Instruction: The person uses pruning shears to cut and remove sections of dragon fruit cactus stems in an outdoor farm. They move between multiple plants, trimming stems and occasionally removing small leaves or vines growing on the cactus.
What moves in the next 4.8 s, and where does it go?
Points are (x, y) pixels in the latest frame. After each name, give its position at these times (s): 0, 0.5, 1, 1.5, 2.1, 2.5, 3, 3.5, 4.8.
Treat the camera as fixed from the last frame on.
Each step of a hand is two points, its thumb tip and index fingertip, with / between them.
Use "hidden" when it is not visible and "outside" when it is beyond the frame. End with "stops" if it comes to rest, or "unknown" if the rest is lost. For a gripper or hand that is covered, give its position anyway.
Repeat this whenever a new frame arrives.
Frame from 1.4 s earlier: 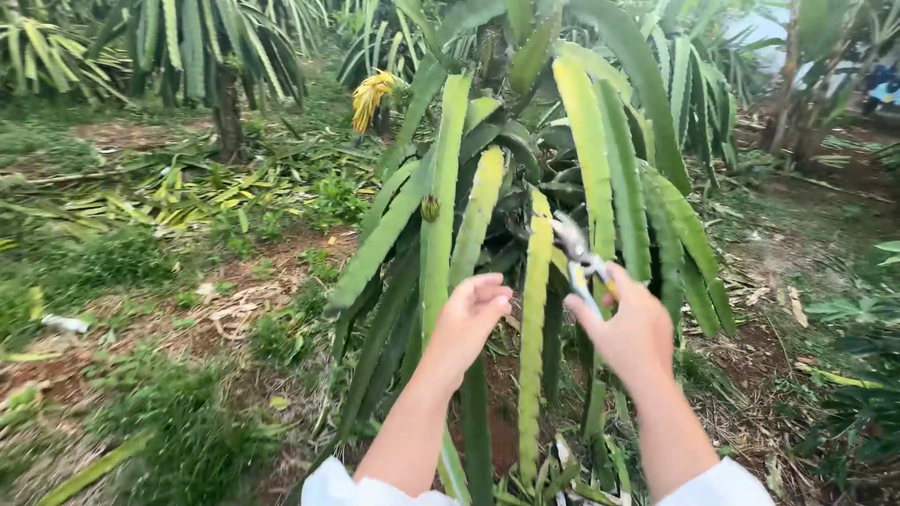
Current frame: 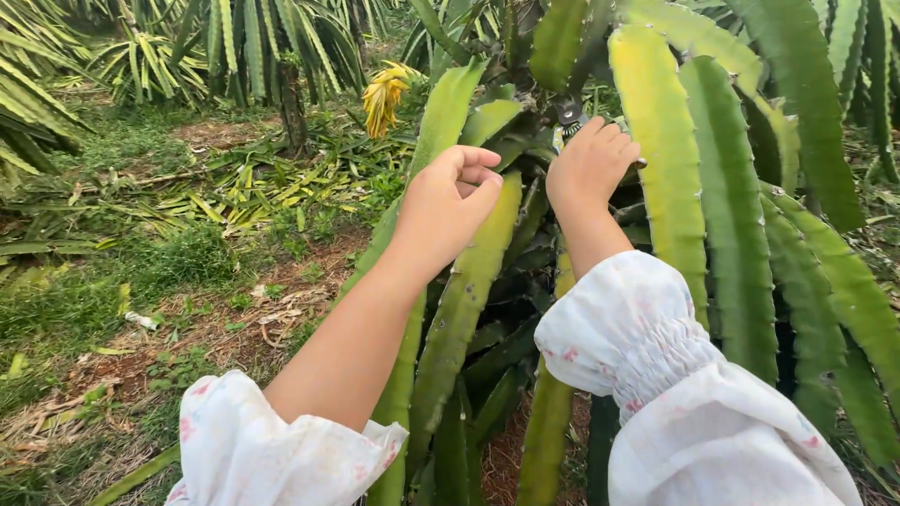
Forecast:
pruning shears with grey and yellow handles: (570, 129) (563, 117) (569, 122) (650, 324) outside outside hidden hidden hidden
short broad green cactus stem segment: (558, 42) (558, 42) (537, 98) (479, 266) hidden hidden hidden hidden hidden
left hand: (490, 186)/(494, 168) (462, 188)/(466, 167) (364, 168)/(369, 137) (301, 314)/(310, 268) outside outside outside unknown
right hand: (587, 134)/(593, 131) (580, 119)/(584, 109) (577, 138)/(575, 141) (667, 380)/(697, 335) outside outside unknown

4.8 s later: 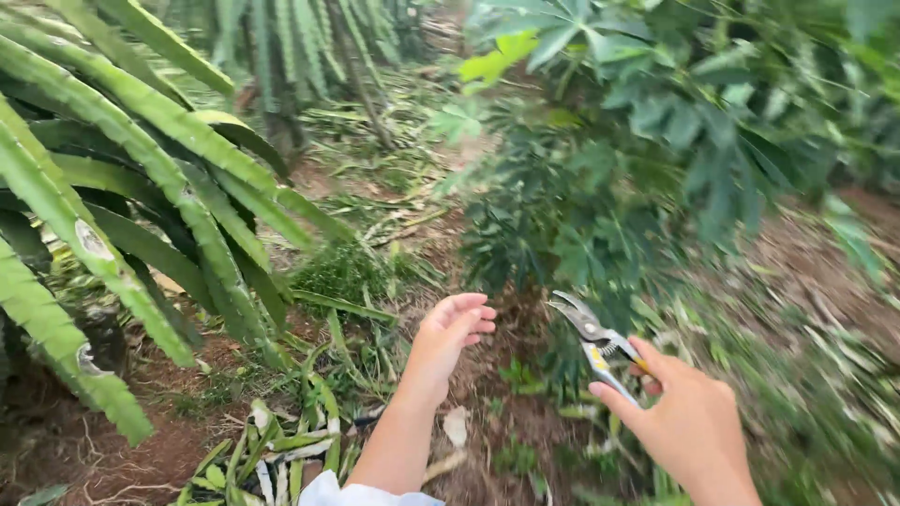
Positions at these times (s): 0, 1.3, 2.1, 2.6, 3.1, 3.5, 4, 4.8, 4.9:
pruning shears with grey and yellow handles: (600, 343) (451, 141) (229, 25) outside outside outside outside (414, 66) (430, 69)
left hand: (472, 313)/(482, 300) (402, 168)/(393, 165) (223, 97)/(208, 90) outside outside outside (72, 5)/outside (364, 98)/(359, 95) (372, 99)/(367, 96)
right hand: (601, 392)/(635, 342) (466, 159)/(457, 142) (255, 54)/(253, 30) outside outside outside outside (422, 85)/(423, 63) (436, 86)/(438, 65)

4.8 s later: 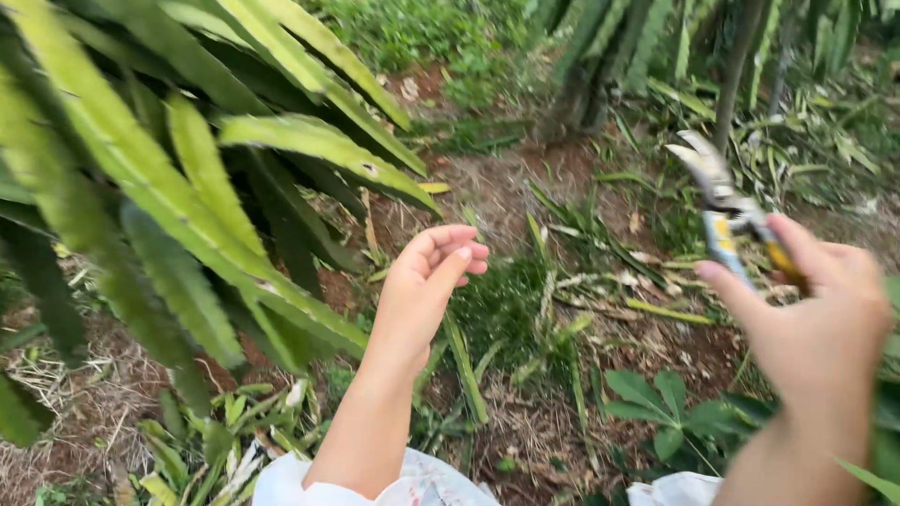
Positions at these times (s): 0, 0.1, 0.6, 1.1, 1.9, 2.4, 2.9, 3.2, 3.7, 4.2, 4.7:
pruning shears with grey and yellow handles: (731, 211) (790, 236) (768, 215) (741, 121) (734, 84) (824, 83) (840, 49) (852, 4) outside outside outside
left hand: (461, 256)/(471, 234) (487, 264)/(495, 242) (517, 230)/(523, 212) (473, 121)/(479, 108) (583, 98)/(584, 92) (693, 67)/(692, 64) (718, 20)/(716, 15) outside outside outside outside
right hand: (708, 273)/(777, 216) (763, 295)/(838, 241) (747, 267)/(811, 219) (714, 161)/(776, 128) (727, 107)/(754, 87) (814, 106)/(845, 88) (828, 72)/(862, 54) (830, 26)/(875, 8) outside outside outside

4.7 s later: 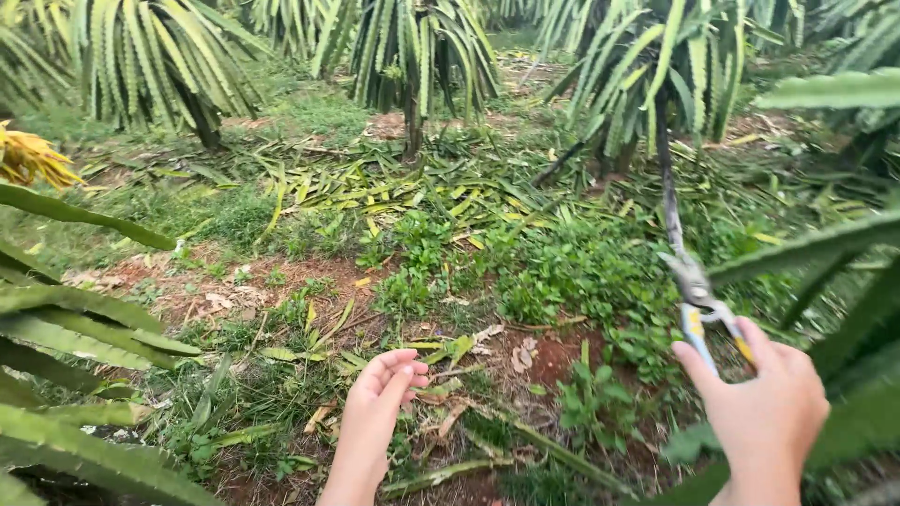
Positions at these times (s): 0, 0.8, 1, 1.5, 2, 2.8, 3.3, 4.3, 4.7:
pruning shears with grey and yellow handles: (700, 306) (706, 249) (673, 200) (609, 151) (650, 124) (801, 113) (834, 104) outside outside
left hand: (405, 375)/(415, 357) (469, 244)/(476, 236) (467, 204)/(473, 198) (478, 174)/(485, 172) (550, 149)/(556, 147) (698, 113)/(707, 115) (759, 104)/(771, 106) outside outside
right hand: (680, 356)/(739, 328) (683, 283)/(740, 265) (650, 226)/(702, 207) (592, 174)/(625, 152) (637, 140)/(664, 130) (773, 126)/(810, 119) (806, 108)/(840, 111) outside outside

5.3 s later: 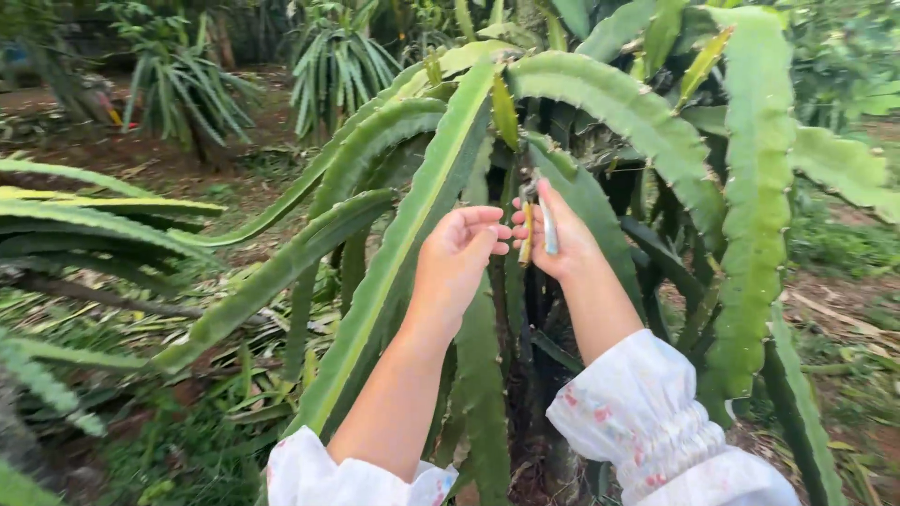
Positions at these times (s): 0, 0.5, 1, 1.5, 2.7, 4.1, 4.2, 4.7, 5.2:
pruning shears with grey and yellow handles: (533, 211) (610, 234) (697, 175) (695, 152) (803, 165) (775, 83) (769, 89) (840, 48) outside
long young green cactus stem: hidden outside outside outside outside outside outside (756, 25) hidden
left hand: (492, 232)/(501, 214) (544, 208)/(554, 190) (543, 253)/(551, 234) (539, 262)/(547, 244) (654, 266)/(656, 246) (702, 203)/(702, 184) (701, 201)/(701, 182) (685, 207)/(683, 189) (703, 220)/(698, 195)
right hand: (545, 179)/(518, 204) (614, 218)/(590, 228) (669, 206)/(723, 209) (668, 191)/(722, 190) (859, 175)/(879, 140) (719, 106)/(733, 99) (713, 110)/(724, 101) (735, 107)/(753, 100) outside

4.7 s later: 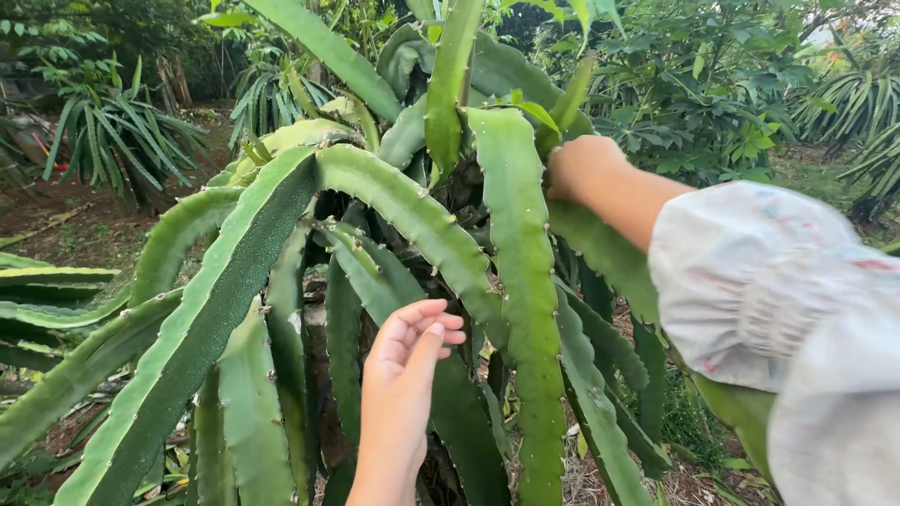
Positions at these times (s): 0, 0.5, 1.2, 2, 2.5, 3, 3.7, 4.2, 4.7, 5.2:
pruning shears with grey and yellow handles: (633, 135) (694, 86) (475, 183) outside outside outside hidden hidden hidden hidden
left hand: (434, 334)/(442, 308) (421, 368)/(425, 331) (234, 432)/(233, 397) outside outside unknown
right hand: (555, 187)/(575, 179) (686, 118)/(781, 97) (487, 238)/(549, 173) outside outside outside unknown

